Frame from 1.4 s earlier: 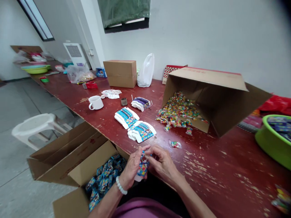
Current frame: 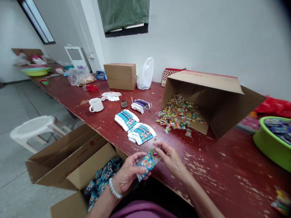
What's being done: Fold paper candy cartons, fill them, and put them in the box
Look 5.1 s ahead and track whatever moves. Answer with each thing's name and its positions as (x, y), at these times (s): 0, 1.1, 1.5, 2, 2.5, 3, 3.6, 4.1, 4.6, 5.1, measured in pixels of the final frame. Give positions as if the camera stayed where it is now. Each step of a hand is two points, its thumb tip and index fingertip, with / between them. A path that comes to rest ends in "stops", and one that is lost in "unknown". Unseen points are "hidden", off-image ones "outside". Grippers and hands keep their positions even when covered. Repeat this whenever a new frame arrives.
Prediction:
blue printed candy carton: (146, 165) (144, 166) (144, 167) (140, 168) (136, 163) hidden hidden hidden hidden hidden
blue printed candy carton: (143, 133) (143, 133) (143, 133) (143, 133) (143, 133) (143, 133) (147, 136) (137, 167) (136, 157) (142, 162)
left hand: (148, 168)/(146, 155) (144, 149)/(149, 149) (144, 148)/(151, 147) (143, 151)/(150, 149) (137, 146)/(142, 145) (110, 165)/(109, 163) (123, 149)/(124, 144) (138, 171)/(152, 173) (147, 157)/(148, 158) (143, 158)/(141, 148)
right hand: (154, 149)/(152, 147) (148, 154)/(149, 148) (146, 155)/(146, 156) (145, 161)/(142, 160) (139, 171)/(136, 149) (148, 136)/(155, 129) (154, 132)/(156, 134) (145, 146)/(144, 149) (141, 151)/(141, 153) (146, 150)/(147, 151)

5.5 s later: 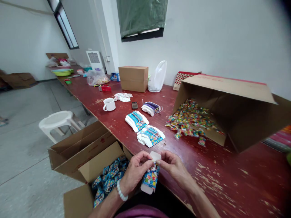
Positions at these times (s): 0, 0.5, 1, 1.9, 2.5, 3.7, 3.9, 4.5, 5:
blue printed candy carton: (151, 174) (147, 174) (149, 170) (143, 189) (145, 162) (151, 173) (151, 171) (150, 175) (148, 175)
small clear packet of colorful candy: (178, 136) (178, 136) (178, 136) (179, 138) (165, 160) hidden hidden hidden hidden
left hand: (155, 162)/(152, 162) (146, 150)/(155, 154) (148, 150)/(158, 153) (149, 181)/(149, 174) (144, 161)/(139, 156) (151, 154)/(159, 158) (152, 155)/(156, 157) (152, 156)/(157, 153) (150, 155)/(156, 154)
right hand: (155, 159)/(156, 158) (154, 159)/(154, 164) (153, 158)/(156, 161) (179, 139)/(176, 135) (167, 155)/(166, 157) (158, 165)/(156, 157) (158, 163)/(159, 159) (155, 166)/(154, 167) (154, 164)/(153, 166)

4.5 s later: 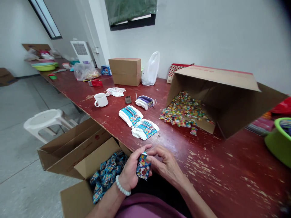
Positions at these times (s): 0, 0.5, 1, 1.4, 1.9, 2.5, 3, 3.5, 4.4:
blue printed candy carton: (144, 166) (142, 166) (139, 161) hidden hidden hidden hidden hidden hidden
blue printed candy carton: (147, 128) (147, 128) (147, 128) (147, 128) (147, 128) (149, 157) (149, 157) (151, 151) (147, 165)
left hand: (145, 148)/(150, 145) (143, 148)/(150, 146) (139, 144)/(145, 144) (116, 156)/(115, 151) (128, 144)/(129, 138) (148, 155)/(161, 159) (156, 156)/(156, 160) (152, 155)/(144, 137) (147, 146)/(156, 149)
right hand: (148, 157)/(148, 158) (147, 156)/(146, 158) (140, 171)/(137, 150) (150, 133)/(156, 125) (155, 127)/(157, 130) (157, 141)/(157, 142) (153, 154)/(151, 151) (155, 146)/(158, 139) (154, 151)/(153, 153)

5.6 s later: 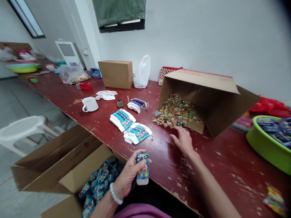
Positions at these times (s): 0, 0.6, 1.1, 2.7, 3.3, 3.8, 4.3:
blue printed candy carton: (143, 168) (142, 158) (150, 169) (141, 171) (139, 172) (135, 172) (129, 170)
small clear packet of colorful candy: hidden (164, 149) (159, 158) hidden hidden hidden hidden
left hand: (147, 159)/(145, 152) (142, 151)/(138, 146) (150, 176)/(150, 159) (142, 154)/(144, 154) (140, 152)/(144, 149) (137, 152)/(144, 150) (130, 151)/(137, 150)
right hand: (172, 136)/(172, 130) (169, 145)/(165, 145) (162, 152)/(160, 151) (148, 160)/(148, 158) (144, 161)/(142, 163) (142, 161)/(141, 164) (129, 183)/(126, 157)

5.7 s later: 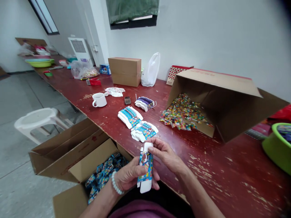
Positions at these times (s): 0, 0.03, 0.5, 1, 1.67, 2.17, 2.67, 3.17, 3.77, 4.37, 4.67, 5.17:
blue printed candy carton: (145, 168) (146, 168) (147, 164) (146, 168) (181, 161) (199, 167) (206, 202) (213, 198) (200, 166) (191, 158) (187, 156) (171, 153)
left hand: (147, 170)/(157, 169) (148, 170)/(157, 169) (154, 169)/(159, 167) (150, 177)/(156, 174) unknown
right hand: (147, 148)/(146, 144) (148, 149)/(146, 144) (148, 158)/(147, 149) (156, 165)/(152, 162) (186, 171)/(181, 154) (204, 158)/(197, 151) (206, 173)/(202, 176) (219, 175)/(212, 174) (199, 150)/(196, 151) (191, 145)/(190, 147) (189, 146)/(187, 147) (184, 126)/(184, 119)

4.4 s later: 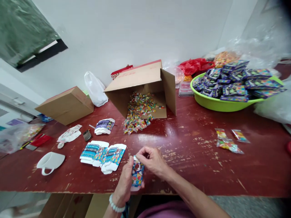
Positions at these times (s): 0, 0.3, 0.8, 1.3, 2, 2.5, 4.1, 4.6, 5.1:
blue printed candy carton: (137, 174) (135, 174) (132, 175) (130, 163) (139, 171) (133, 167) (130, 171) (130, 171) (126, 172)
small clear packet of colorful candy: hidden hidden (142, 125) (145, 136) (143, 160) hidden hidden hidden hidden
left hand: (134, 157)/(141, 167) (133, 155)/(139, 155) (130, 165)/(129, 159) (128, 160)/(124, 155) (143, 174)/(145, 162) (132, 157)/(136, 155) (129, 157)/(133, 155) (127, 158)/(132, 154) (122, 158)/(127, 154)
right hand: (138, 156)/(138, 159) (136, 160)/(134, 163) (142, 129)/(140, 123) (145, 136)/(144, 137) (144, 158)/(141, 161) (136, 155)/(134, 155) (131, 163)/(129, 163) (131, 158)/(132, 162) (129, 181)/(119, 161)

